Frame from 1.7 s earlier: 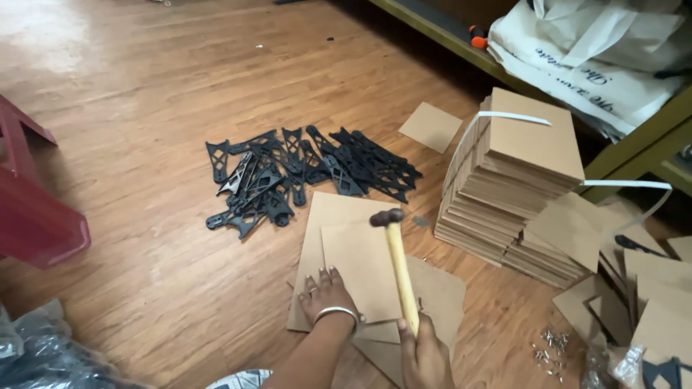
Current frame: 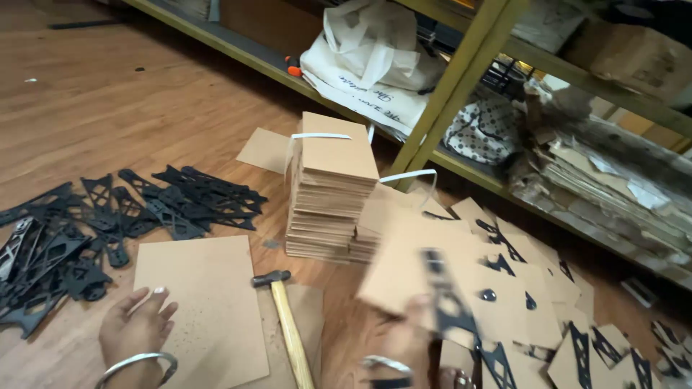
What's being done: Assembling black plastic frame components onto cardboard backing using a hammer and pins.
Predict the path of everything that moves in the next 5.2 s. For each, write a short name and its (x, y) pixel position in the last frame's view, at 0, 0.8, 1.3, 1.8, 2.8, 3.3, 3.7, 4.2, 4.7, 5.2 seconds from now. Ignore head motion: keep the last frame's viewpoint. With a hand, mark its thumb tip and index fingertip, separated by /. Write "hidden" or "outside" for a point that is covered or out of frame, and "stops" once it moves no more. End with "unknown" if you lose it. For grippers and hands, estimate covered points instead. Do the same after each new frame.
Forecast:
small cardboard backing sheet: (387, 207) (384, 215) (314, 244) (211, 287) (241, 285) (216, 311) (221, 314) (229, 308) stops
black plastic frame stand: hidden hidden (44, 283) (44, 283) (113, 304) (264, 304) (247, 316) (233, 335) stops
large cardboard sheet: (203, 311) (209, 305) (219, 306) stops
left hand: (167, 295)/(155, 292) (180, 334)/(131, 332) (141, 318)/(136, 304) (152, 318)/(146, 324) (212, 326)/(201, 319) (158, 315)/(158, 312) (174, 322)/(185, 300) (222, 335)/(188, 297) (224, 337)/(189, 296) (229, 332)/(191, 295)
right hand: (366, 355)/(374, 350) (400, 254)/(404, 252) unknown

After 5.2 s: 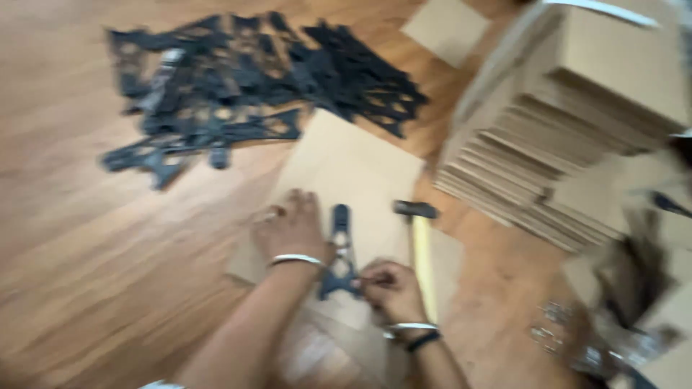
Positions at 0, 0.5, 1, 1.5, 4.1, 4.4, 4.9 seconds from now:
hammer with wooden handle: (423, 259) (423, 259) (423, 259) (423, 259) (398, 213) (375, 233) (396, 246)
left hand: (334, 250)/(307, 191) (335, 246)/(304, 190) (324, 237)/(305, 192) (314, 230)/(301, 194) (327, 242)/(298, 187) stops
right hand: (359, 284)/(364, 278) (544, 310)/(555, 313) (479, 263)/(479, 262) (345, 203)/(342, 206) (402, 285)/(417, 261) (387, 296)/(400, 271) (401, 288)/(405, 285)

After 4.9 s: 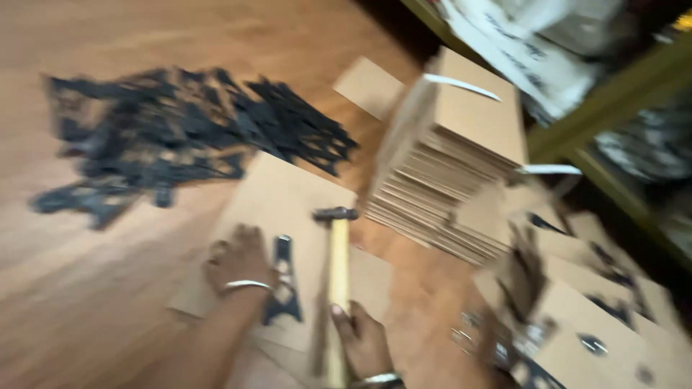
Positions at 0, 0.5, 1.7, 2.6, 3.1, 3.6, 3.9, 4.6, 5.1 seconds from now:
hammer with wooden handle: (338, 272) (338, 282) (338, 282) (343, 271) (343, 289) (330, 279) (320, 272) (340, 272) (359, 290)
small cardboard backing sheet: (281, 257) (281, 257) (281, 257) (281, 257) (281, 257) (281, 257) (281, 257) (281, 257) (269, 270)
left hand: (276, 275)/(254, 230) (282, 279)/(252, 229) (268, 269)/(245, 230) (261, 260)/(249, 228) (261, 262)/(250, 227) (272, 279)/(246, 231) (275, 276)/(248, 227) (281, 274)/(253, 229) (306, 306)/(295, 271)
right hand: (345, 311)/(348, 309) (464, 339)/(468, 336) (290, 252)/(289, 254) (326, 286)/(354, 284) (357, 338)/(361, 317) unknown

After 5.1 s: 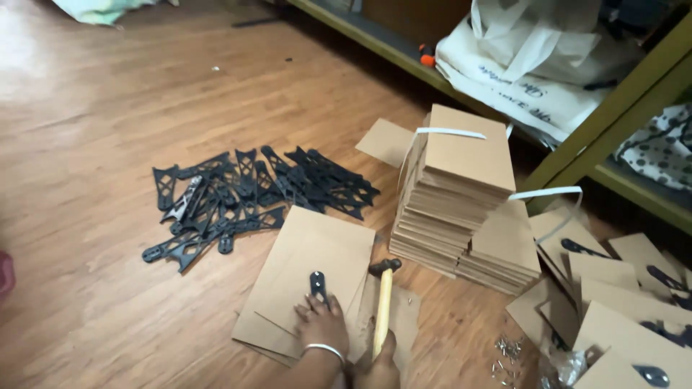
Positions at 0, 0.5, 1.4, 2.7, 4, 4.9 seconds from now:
hammer with wooden handle: (384, 305) (382, 313) (361, 299) (383, 287) (348, 280) (348, 280)
small cardboard backing sheet: (308, 292) (323, 271) (320, 298) (319, 295) (319, 295) hidden
black plastic frame stand: (318, 292) hidden hidden hidden outside hidden
left hand: (340, 321)/(329, 291) (304, 279)/(300, 260) (321, 345)/(289, 283) (323, 340)/(289, 280) (307, 269)/(294, 267) (284, 245)/(269, 257)
right hand: (339, 356)/(390, 324) (339, 364)/(383, 334) (373, 355)/(385, 331) (386, 344)/(401, 324) (497, 306)/(508, 303) unknown

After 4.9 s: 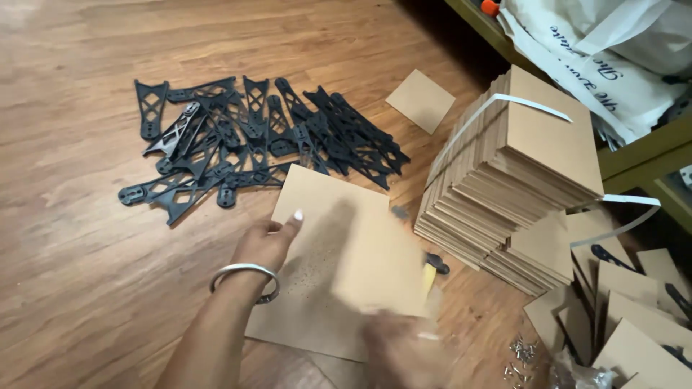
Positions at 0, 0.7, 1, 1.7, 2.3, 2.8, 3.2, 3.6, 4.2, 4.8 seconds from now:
black plastic frame stand: (259, 177) (259, 177) (259, 177) (273, 144) (345, 303) (338, 298) stops
left hand: (301, 220)/(276, 228) (314, 265)/(271, 251) (301, 268)/(263, 231) (290, 264)/(290, 236) (313, 281)/(297, 233) (327, 293)/(319, 246) stops

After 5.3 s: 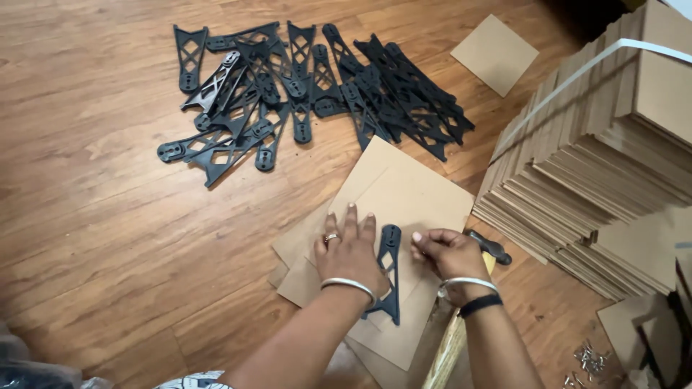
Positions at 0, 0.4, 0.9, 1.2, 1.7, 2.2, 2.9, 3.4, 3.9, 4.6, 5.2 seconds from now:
hammer with wooden handle: (463, 319) (463, 319) (463, 319) (463, 319) (463, 319) (463, 319) (463, 319) (512, 327) (499, 319) (473, 304) (517, 349)
small metal pin: (412, 242) (401, 237) (395, 227) stops
left hand: (379, 274)/(368, 213) (374, 269)/(367, 213) (373, 267)/(366, 211) (371, 266)/(365, 212) (371, 269)/(365, 211) (370, 266)/(364, 210) (374, 268)/(369, 212) (381, 270)/(366, 210) (378, 269)/(350, 206) (391, 273)/(347, 205) (393, 269)/(356, 239)
right hand: (417, 239)/(417, 241) (408, 235)/(406, 225) (400, 227)/(400, 219) (399, 226)/(413, 210) (393, 223)/(408, 207) (392, 222)/(395, 219) (409, 223)/(410, 222) (484, 332)/(479, 337) unknown

